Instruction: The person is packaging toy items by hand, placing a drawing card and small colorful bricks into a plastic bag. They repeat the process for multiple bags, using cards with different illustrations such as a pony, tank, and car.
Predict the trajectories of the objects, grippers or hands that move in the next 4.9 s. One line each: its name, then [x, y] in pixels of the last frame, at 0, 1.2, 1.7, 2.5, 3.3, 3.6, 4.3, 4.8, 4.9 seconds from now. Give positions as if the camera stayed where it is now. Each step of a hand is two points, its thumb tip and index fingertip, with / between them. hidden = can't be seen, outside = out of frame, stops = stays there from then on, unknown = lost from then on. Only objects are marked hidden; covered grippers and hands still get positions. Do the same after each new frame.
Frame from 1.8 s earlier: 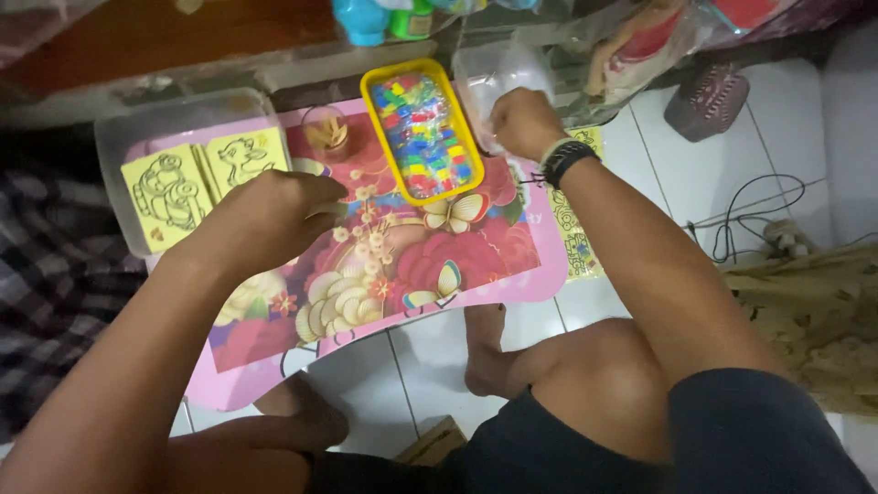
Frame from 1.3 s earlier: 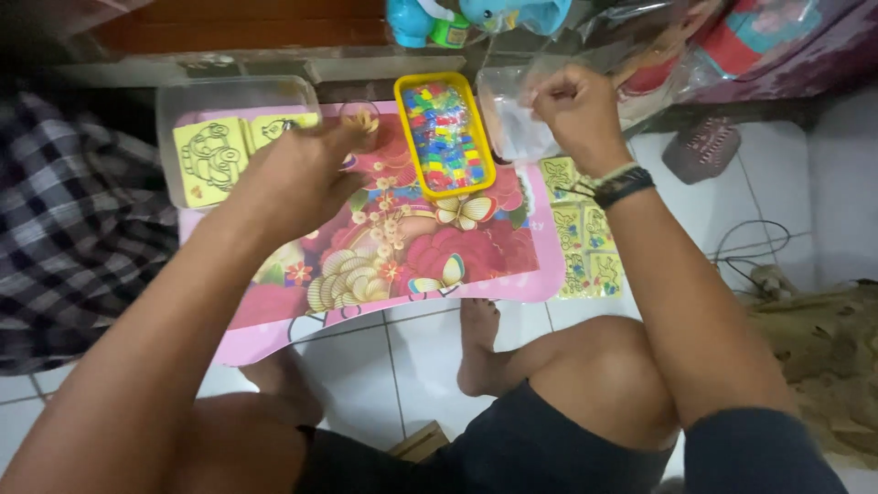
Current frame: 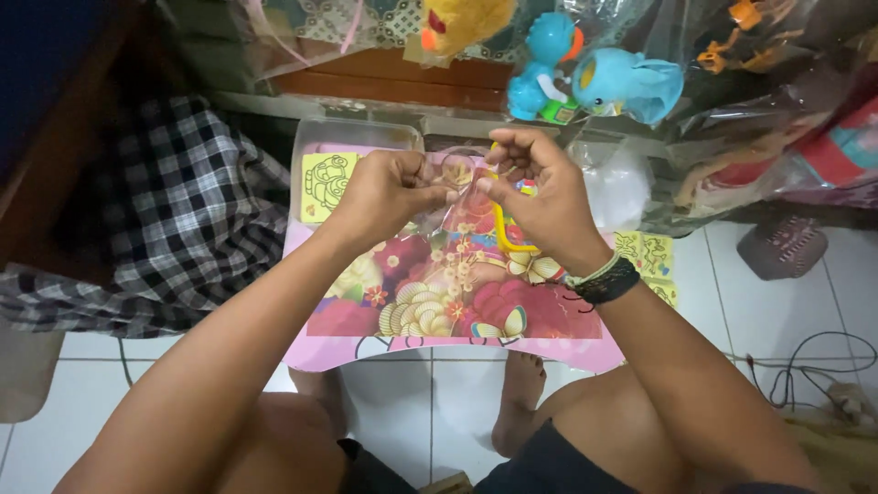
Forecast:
clear plastic bag: [450, 203] [453, 184] [429, 195] hidden [356, 153] [433, 181] [436, 183] [443, 185] [447, 183]
yellow pony drawing card: [392, 182] [392, 182] [392, 182] [392, 182] [428, 135] [537, 83] [507, 148] [483, 151] [470, 169]
left hand: [448, 200]/[438, 196] [449, 267]/[431, 113] [409, 209]/[433, 117] [321, 186]/[320, 179] [343, 155]/[354, 135] [424, 183]/[428, 169] [437, 184]/[445, 94] [452, 209]/[447, 129] [455, 210]/[446, 129]
right hand: [474, 184]/[493, 132] [469, 192]/[457, 207] [459, 200]/[451, 193] [408, 200]/[412, 149] [464, 140]/[480, 139] [550, 112]/[548, 106] [518, 162]/[526, 169] [497, 147]/[510, 118] [487, 158]/[493, 136]

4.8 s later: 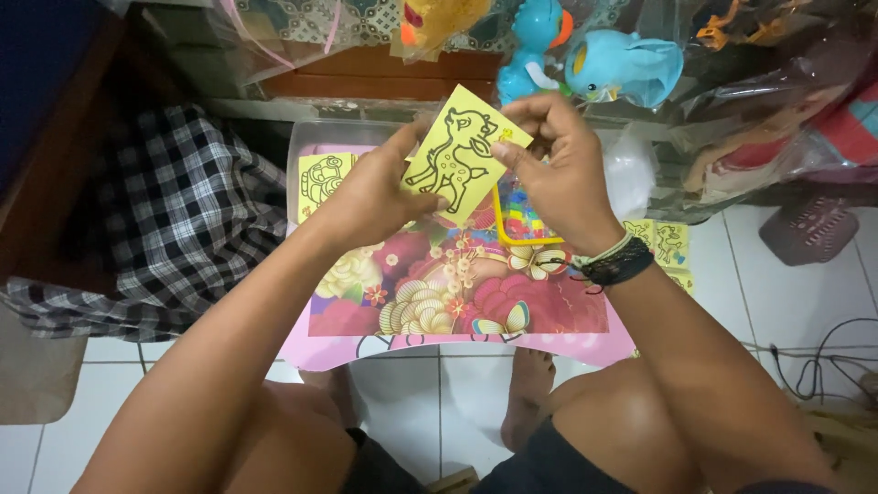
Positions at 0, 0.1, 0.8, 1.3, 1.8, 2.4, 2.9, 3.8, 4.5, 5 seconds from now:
clear plastic bag: [436, 185] [440, 184] [409, 189] [410, 181] [428, 171] [433, 174] [431, 198] [429, 185] [375, 107] [382, 117]
yellow pony drawing card: [464, 154] [452, 173] [402, 204] [402, 195] [421, 183] [423, 186] [423, 208] [421, 199] [367, 124] [372, 129]
small packet of colorful bricks: hidden hidden hidden [560, 187] [492, 189] [504, 138] [447, 191] [446, 194] [376, 152] [379, 156]
left hand: [446, 210]/[439, 128] [449, 211]/[438, 128] [417, 187]/[425, 161] [420, 186]/[421, 85] [421, 180]/[425, 85] [430, 187]/[440, 97] [444, 176]/[450, 162] [433, 160]/[444, 139] [357, 135]/[359, 119] [364, 141]/[367, 132]
right hand: [489, 145]/[501, 115] [479, 156]/[485, 134] [545, 229]/[535, 206] [575, 181]/[567, 178] [492, 197]/[493, 193] [510, 133]/[512, 129] [469, 174]/[458, 167] [463, 155]/[460, 159] [481, 138]/[472, 130] [461, 157]/[460, 158]

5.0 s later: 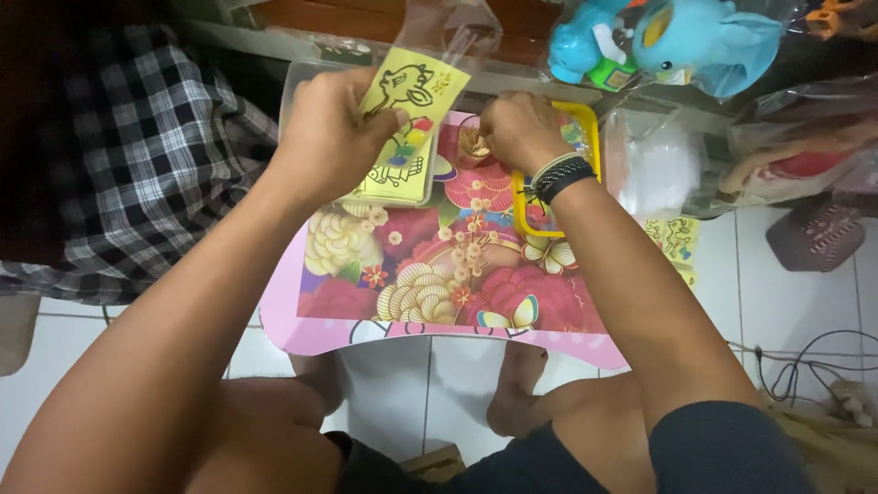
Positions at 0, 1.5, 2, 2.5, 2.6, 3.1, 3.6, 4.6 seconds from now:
clear plastic bag: [416, 91] [474, 96] [488, 114] [504, 108] [492, 78] [513, 144] [516, 166] [501, 177]
yellow pony drawing card: [406, 108] [462, 122] [468, 132] [495, 134] [485, 117] [509, 177] [507, 191] [501, 178]
small packet of colorful bricks: [409, 140] [461, 150] [476, 166] [501, 159] [509, 151] [532, 204] [518, 217] [518, 207]
thin wooden stick: hidden [551, 85] [504, 124] hidden hidden hidden hidden hidden
left hand: [392, 121]/[395, 108] [444, 138]/[452, 116] [456, 149]/[460, 132] [465, 135]/[469, 119] [474, 125]/[474, 110] [517, 143]/[495, 156] [484, 140]/[476, 27] [488, 144]/[505, 86]
right hand: [491, 132]/[489, 132] [609, 49]/[622, 43] [518, 114]/[539, 106] [578, 80]/[572, 64] [592, 52]/outside [561, 117]/[550, 133] [570, 126]/[536, 142] [536, 157]/[552, 98]

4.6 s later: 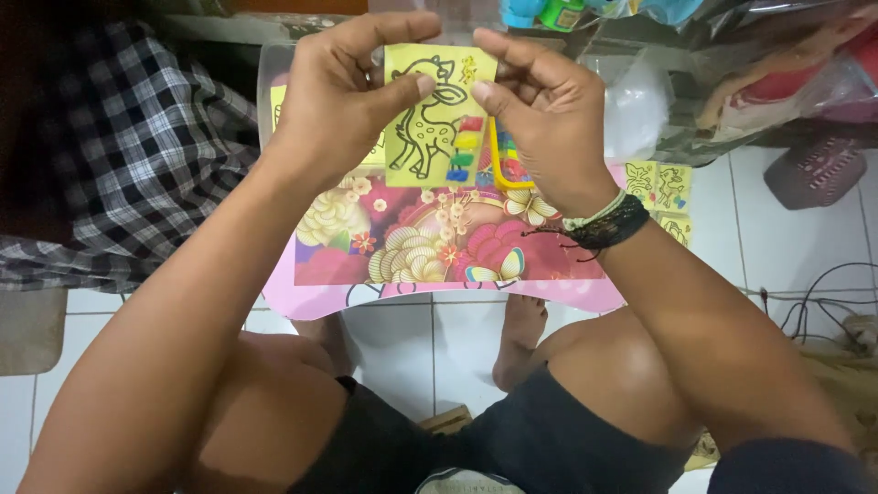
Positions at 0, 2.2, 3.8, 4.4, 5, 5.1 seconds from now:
clear plastic bag: [438, 115] [716, 311] [695, 293] hidden hidden hidden
yellow pony drawing card: [438, 117] [716, 311] [695, 293] hidden hidden hidden
small packet of colorful bricks: [465, 148] [721, 335] hidden hidden hidden hidden
right hand: [478, 98]/[483, 36] [747, 319]/[755, 315] [689, 263]/[693, 271] [614, 104]/[641, 89] [642, 114]/[651, 117] [643, 112]/[652, 103]

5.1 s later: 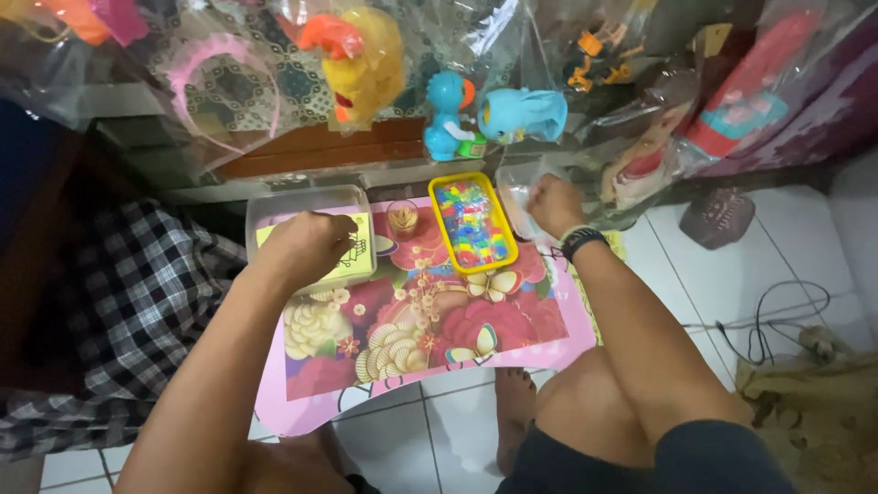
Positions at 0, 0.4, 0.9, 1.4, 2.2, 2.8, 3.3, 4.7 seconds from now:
clear plastic bag: hidden hidden [470, 189] [406, 240] [399, 247] [403, 238] [400, 245] [217, 198]
left hand: [343, 244]/[343, 241] [335, 252]/[337, 255] [379, 236]/[367, 175] [399, 227]/[409, 214] [387, 208]/[386, 205] [397, 217]/[392, 202] [407, 224]/[399, 224] [211, 206]/[199, 212]
right hand: [528, 203]/[533, 195] [521, 205]/[522, 209] [485, 187]/[483, 186] [425, 201]/[422, 196] [433, 186]/[434, 204] [426, 196]/[424, 193] [422, 189]/[418, 168] [302, 232]/[293, 203]

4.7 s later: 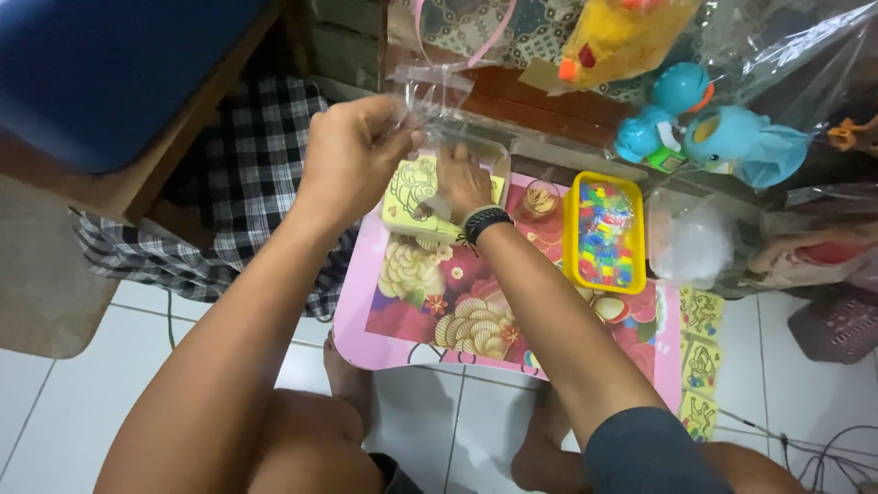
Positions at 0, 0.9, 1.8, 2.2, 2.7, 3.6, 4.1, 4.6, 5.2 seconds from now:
clear plastic bag: [428, 137] [538, 181] [568, 239] [572, 243] [592, 239] [572, 215] [556, 194] [570, 192] [576, 187]
yellow car drawing card: [410, 192] [722, 147] [659, 178] [634, 197] [608, 218] [556, 229] [538, 212] [553, 211] [558, 206]
left hand: [419, 142]/[407, 144] [533, 183]/[533, 177] [589, 230]/[591, 209] [583, 232]/[585, 217] [565, 250]/[572, 242] [534, 249]/[540, 226] [533, 243]/[531, 223] [547, 243]/[544, 215] [553, 240]/[549, 215]
right hand: [439, 186]/[444, 154] [749, 167]/[753, 170] [697, 184]/[692, 190] [674, 200]/[672, 205] [647, 213]/[663, 197] [627, 214]/[642, 219] [612, 274]/[609, 254] [617, 277]/[611, 246] [650, 260]/[646, 252]

